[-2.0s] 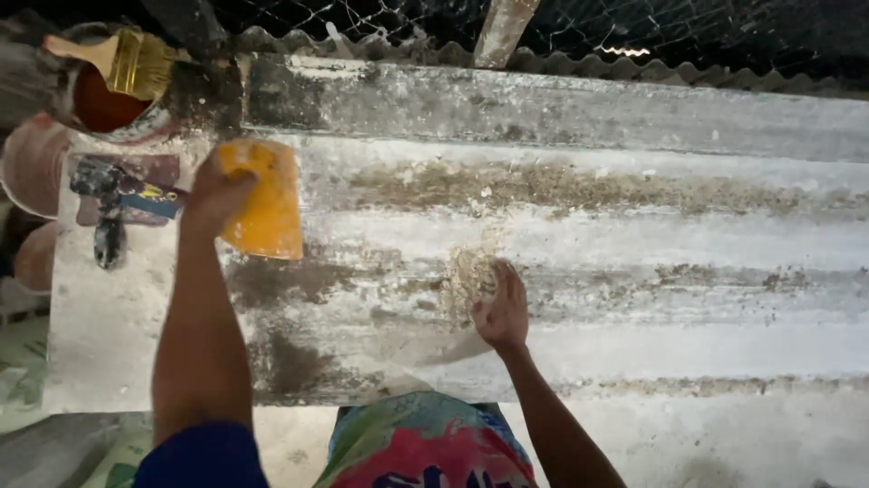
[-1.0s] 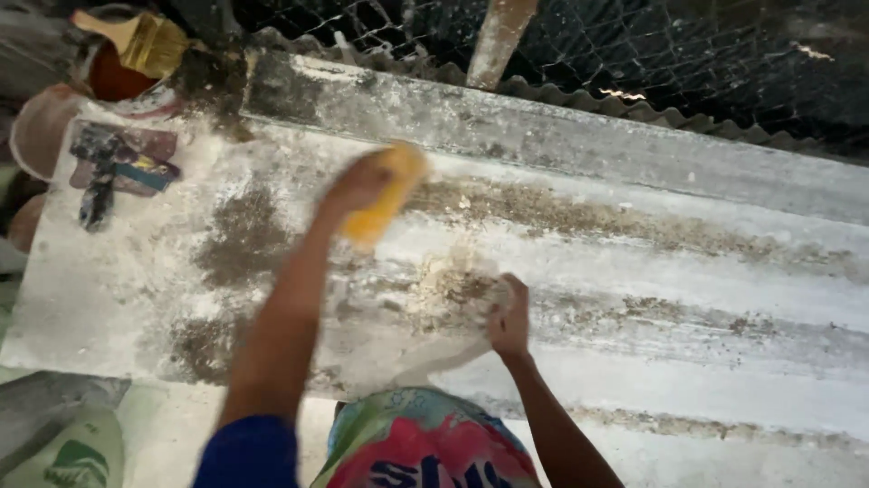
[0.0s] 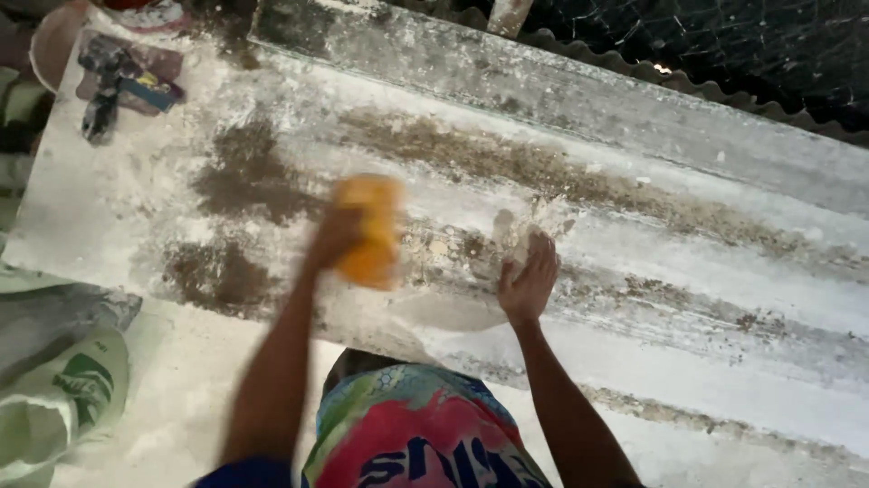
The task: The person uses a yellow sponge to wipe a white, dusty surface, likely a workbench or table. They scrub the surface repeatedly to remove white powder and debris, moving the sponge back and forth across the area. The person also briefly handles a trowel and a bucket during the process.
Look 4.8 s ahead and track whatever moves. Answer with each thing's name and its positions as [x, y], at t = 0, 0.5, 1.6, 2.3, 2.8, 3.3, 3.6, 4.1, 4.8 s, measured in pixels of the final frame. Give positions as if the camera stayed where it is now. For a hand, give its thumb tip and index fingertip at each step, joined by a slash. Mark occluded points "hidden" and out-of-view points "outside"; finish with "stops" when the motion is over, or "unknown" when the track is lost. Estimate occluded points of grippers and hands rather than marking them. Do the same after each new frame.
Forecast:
yellow plastic scraper: [368, 230] [350, 236] [271, 287] [473, 337] [562, 350] [280, 234] [420, 244] [374, 226] [375, 160]
left hand: [358, 226]/[353, 194] [341, 219]/[339, 203] [267, 322]/[276, 308] [462, 363]/[470, 369] [573, 391]/[575, 374] [284, 222]/[260, 207] [431, 233]/[419, 200] [382, 217]/[374, 191] [383, 149]/[373, 135]
right hand: [506, 258]/[530, 232] [547, 317]/[579, 301] [438, 397]/[424, 396] [528, 417]/[516, 398] [652, 425]/[656, 411] [611, 363]/[624, 351] [605, 341]/[627, 330] [600, 338]/[626, 328] [599, 334]/[625, 326]

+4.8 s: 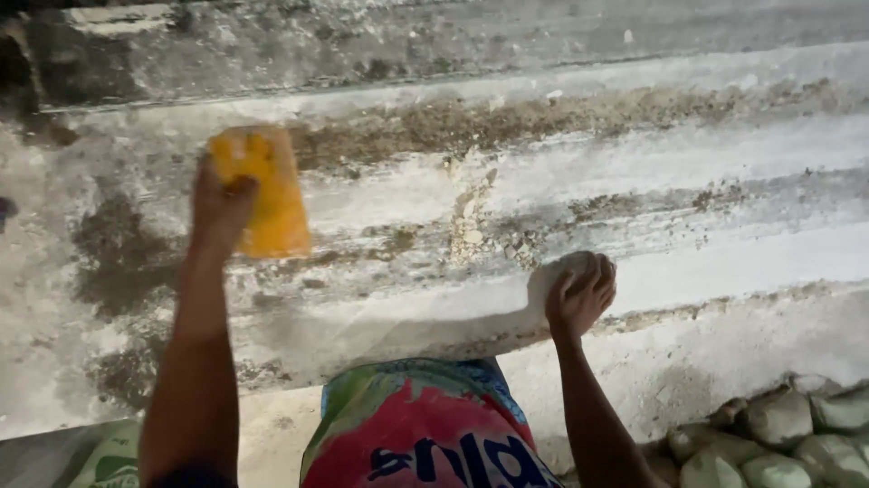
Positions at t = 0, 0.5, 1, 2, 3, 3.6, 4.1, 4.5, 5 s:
yellow plastic scraper: [262, 192] [464, 149] [535, 124] [559, 203] [559, 234] [619, 241] [504, 330] [592, 327] [421, 319]
left hand: [263, 178]/[247, 165] [469, 134]/[458, 95] [536, 110]/[520, 76] [556, 188]/[542, 159] [561, 228]/[550, 199] [616, 232]/[601, 199] [488, 353]/[513, 348] [577, 347]/[598, 341] [448, 333]/[466, 332]
right hand: [566, 275]/[589, 256] [569, 276]/[594, 259] [568, 274]/[596, 256] [566, 274]/[594, 260] [649, 278]/[673, 257] [686, 311]/[710, 288] [643, 358]/[624, 357] [611, 370]/[615, 362] [584, 341]/[577, 337]

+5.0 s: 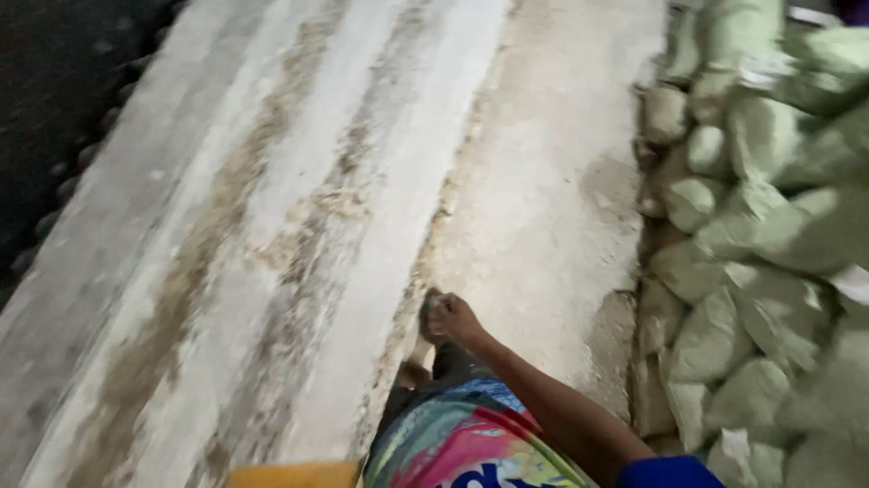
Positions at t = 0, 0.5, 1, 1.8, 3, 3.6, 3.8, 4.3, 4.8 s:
yellow plastic scraper: [293, 477] [382, 342] [401, 270] [445, 140] [326, 174] [245, 243] [254, 203] [268, 162] [296, 208]
left hand: [332, 449]/[340, 431] [393, 353]/[401, 349] [413, 290]/[417, 274] [458, 147]/[458, 144] [314, 173]/[287, 176] [229, 247]/[205, 247] [240, 197]/[211, 194] [257, 153]/[227, 158] [294, 202]/[266, 209]
right hand: [431, 308]/[431, 308] [461, 279]/[440, 290] [477, 256]/[456, 267] [499, 125]/[484, 143] [381, 149]/[370, 124] [392, 151]/[377, 127] [393, 146]/[380, 125] [385, 148]/[376, 130] [439, 31]/[421, 18]

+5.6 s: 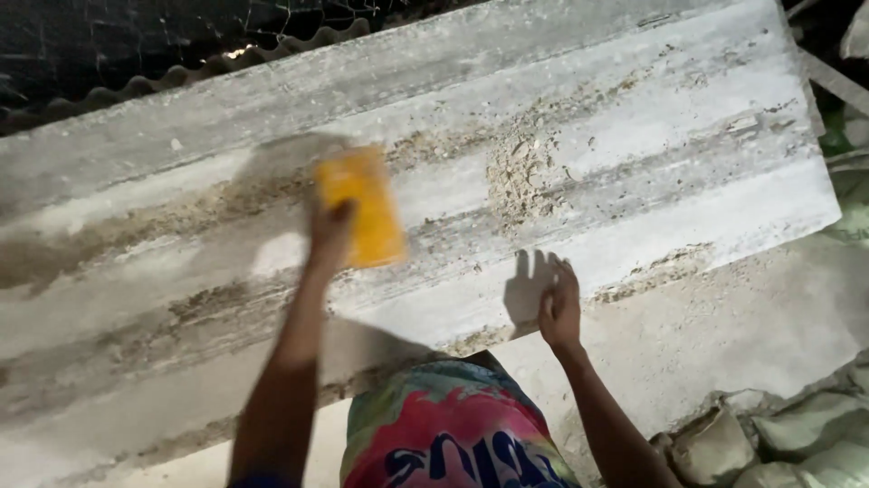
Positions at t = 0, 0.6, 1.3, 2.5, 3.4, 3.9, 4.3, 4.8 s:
yellow plastic scraper: [360, 207] [401, 178] [385, 320] [480, 280] [507, 292] [564, 287] [615, 274] [678, 260]
left hand: [341, 197]/[316, 169] [423, 185]/[408, 155] [378, 349]/[398, 342] [479, 294]/[493, 289] [499, 306]/[509, 308] [571, 298]/[569, 297] [621, 285]/[625, 285] [679, 266]/[683, 270]
right hand: [546, 287]/[545, 261] [542, 297]/[555, 268] [560, 340]/[559, 332] [602, 302]/[603, 307] [602, 301]/[605, 310] [613, 334]/[602, 334] [637, 325]/[624, 321] [663, 316]/[648, 309]

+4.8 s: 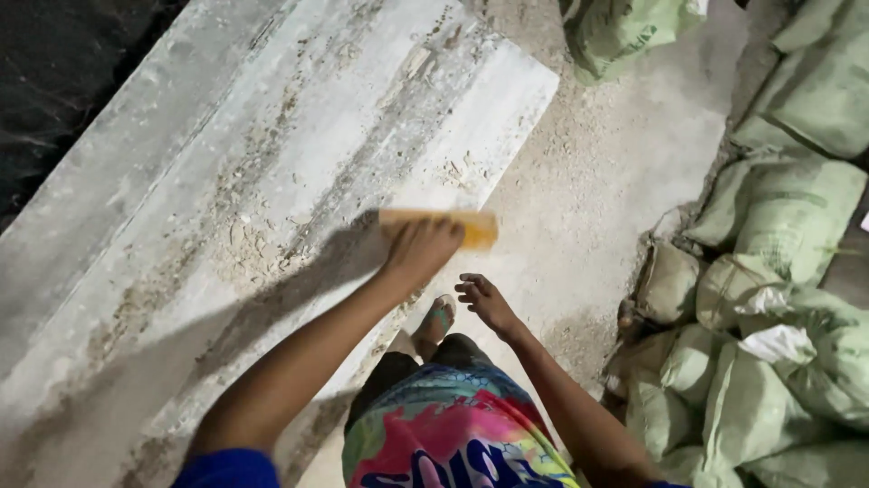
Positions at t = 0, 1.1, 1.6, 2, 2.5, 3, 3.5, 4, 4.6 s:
yellow plastic scraper: [439, 229] [282, 332] [176, 426] outside [291, 258] [292, 397] [152, 449] [258, 172] [256, 375]
left hand: [442, 235]/[450, 233] [274, 339]/[266, 339] [168, 441]/[160, 429] outside [271, 265]/[248, 267] [285, 404]/[266, 417] [145, 438]/[120, 457] [243, 160]/[206, 160] [254, 383]/[234, 384]
right hand: [464, 283]/[460, 277] [348, 263]/[350, 230] [351, 256]/[352, 221] [347, 256]/[354, 219] [373, 257]/[358, 228] [395, 220]/[372, 191] [383, 207]/[361, 186] [379, 201]/[360, 176] [382, 208]/[361, 181]

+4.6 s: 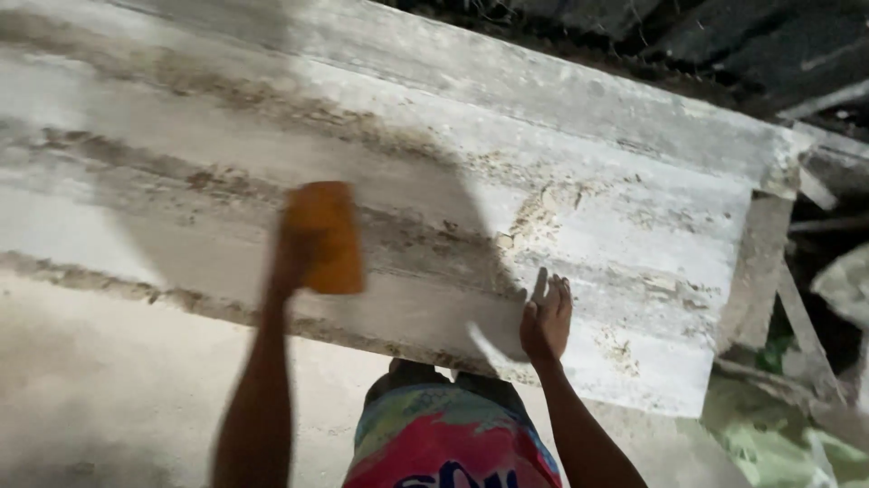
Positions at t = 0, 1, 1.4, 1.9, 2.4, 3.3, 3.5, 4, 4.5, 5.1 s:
yellow plastic scraper: [326, 237] [444, 281] [516, 266] [504, 320] [557, 310] [630, 287] [623, 287] [638, 297] [599, 296] [611, 321]
left hand: [319, 238]/[312, 221] [434, 283]/[440, 266] [508, 262]/[496, 236] [497, 330]/[493, 309] [561, 304]/[541, 280] [627, 276]/[618, 256] [629, 276]/[619, 254] [637, 285]/[621, 262] [609, 282]/[597, 261] [613, 315]/[601, 293]
right hand: [529, 304]/[549, 280] [688, 370]/[694, 358] [704, 378]/[697, 366] [699, 371]/[686, 363] [727, 458]/[715, 394] [712, 372]/[696, 367] [717, 375]/[700, 370] [715, 375]/[703, 369] stops

